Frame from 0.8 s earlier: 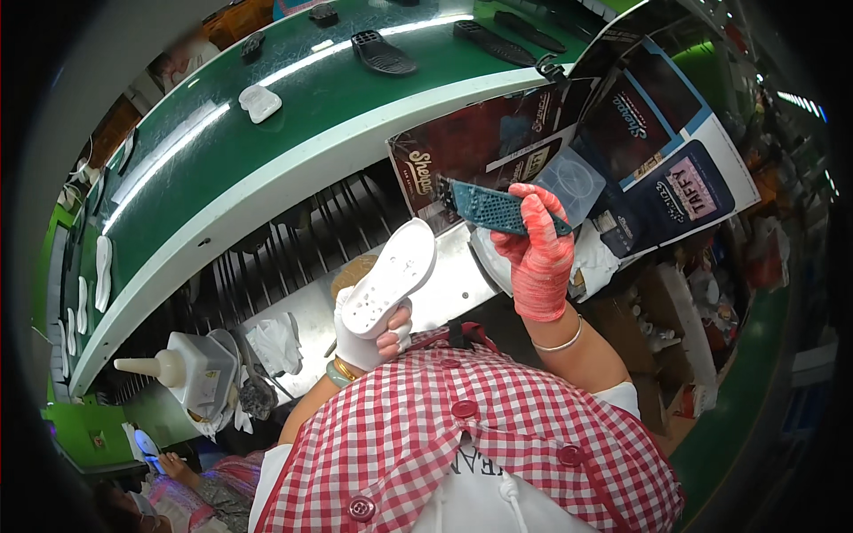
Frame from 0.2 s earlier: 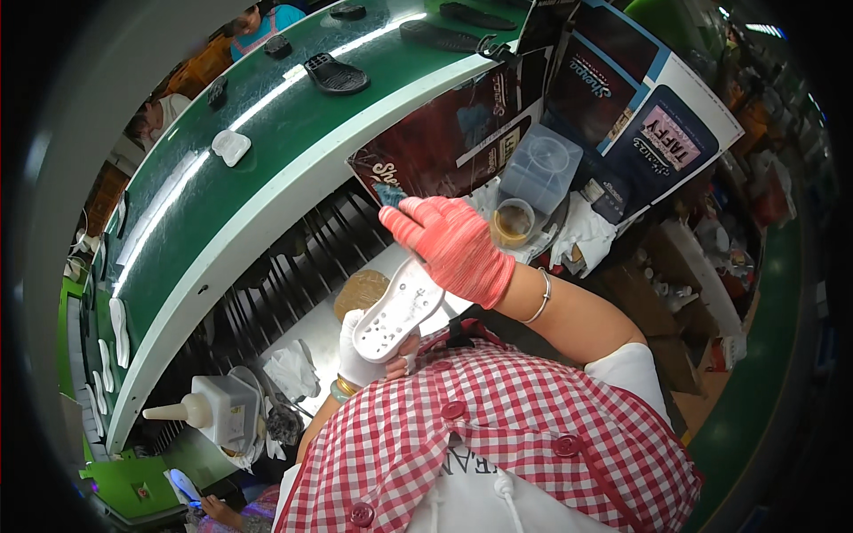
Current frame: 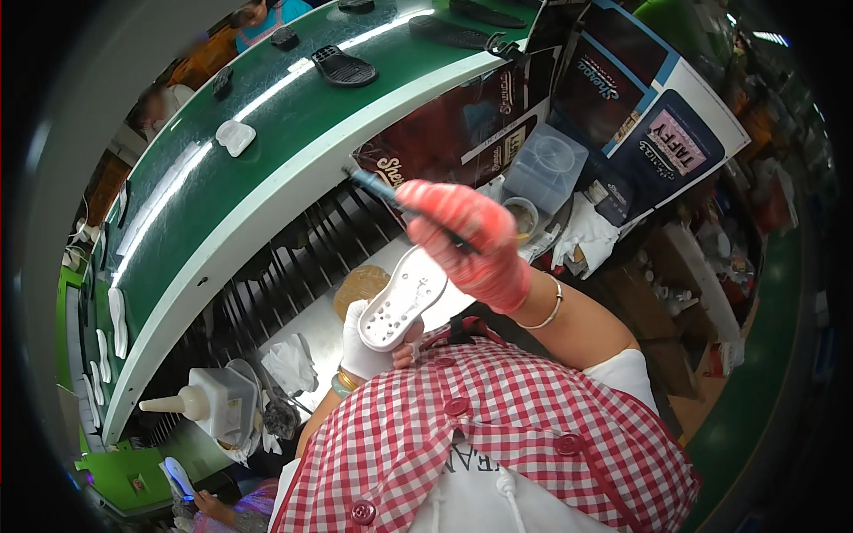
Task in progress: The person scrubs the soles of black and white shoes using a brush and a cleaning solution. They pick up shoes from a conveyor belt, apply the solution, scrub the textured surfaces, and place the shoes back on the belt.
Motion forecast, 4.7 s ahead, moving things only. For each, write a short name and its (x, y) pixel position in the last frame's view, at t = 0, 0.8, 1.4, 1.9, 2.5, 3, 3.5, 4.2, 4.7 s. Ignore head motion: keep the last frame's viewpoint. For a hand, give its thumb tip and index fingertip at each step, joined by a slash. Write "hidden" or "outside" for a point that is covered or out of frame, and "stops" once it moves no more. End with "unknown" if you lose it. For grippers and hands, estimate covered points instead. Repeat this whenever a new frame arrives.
dark teal scrubbing brush: (407, 207) (453, 211) (484, 218) (459, 227) (471, 246) (538, 228) (532, 222) (517, 241) (475, 260)
small white shoe sole: (403, 298) (396, 270) (200, 233) (190, 190) stops
white shoe sole marked 13: (117, 322) (117, 322) (117, 322) (117, 322) (121, 302) (282, 310) (408, 297) (429, 297) (446, 280)
left hand: (371, 299)/(414, 306) (361, 291)/(380, 259) (173, 270)/(186, 245) (133, 261)/(130, 260) (120, 299)/(128, 302) (285, 348)/(287, 324) (373, 323)/(418, 316) (404, 317)/(437, 304) (408, 301)/(454, 286)
right hand: (416, 229)/(411, 200) (472, 221)/(469, 200) (509, 222)/(506, 200) (484, 227)/(481, 209) (495, 240)/(491, 226) (546, 223)/(547, 219) (536, 217)/(536, 216) (538, 225)/(529, 228) (492, 241)/(480, 244)

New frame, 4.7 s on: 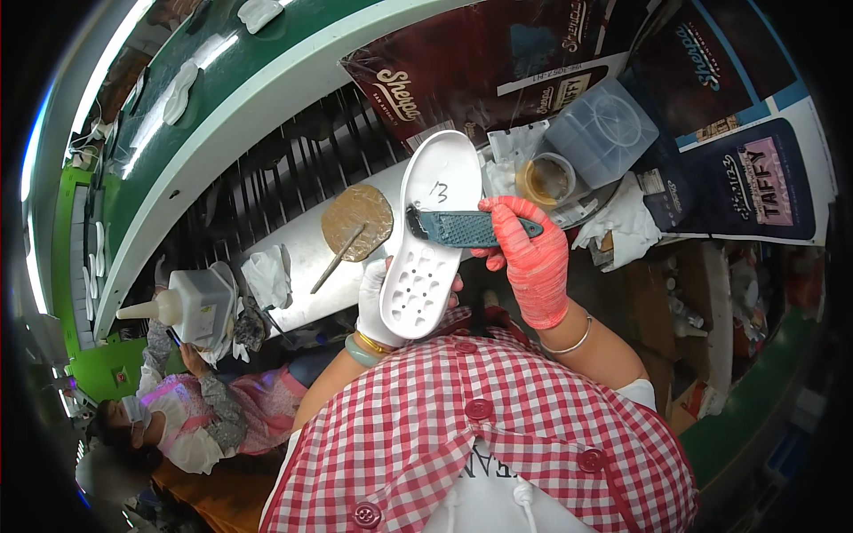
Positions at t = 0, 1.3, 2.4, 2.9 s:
dark teal scrubbing brush: (469, 228) (446, 321) (559, 189) (493, 219)
white shoe sole marked 13: (431, 237) (437, 323) (425, 261) (412, 248)
left hand: (378, 253)/(441, 245) (408, 279)/(455, 280) (443, 255)/(419, 212) (378, 200)/(400, 193)
right hand: (497, 210)/(483, 207) (447, 309)/(444, 309) (572, 184)/(568, 178) (541, 205)/(517, 200)

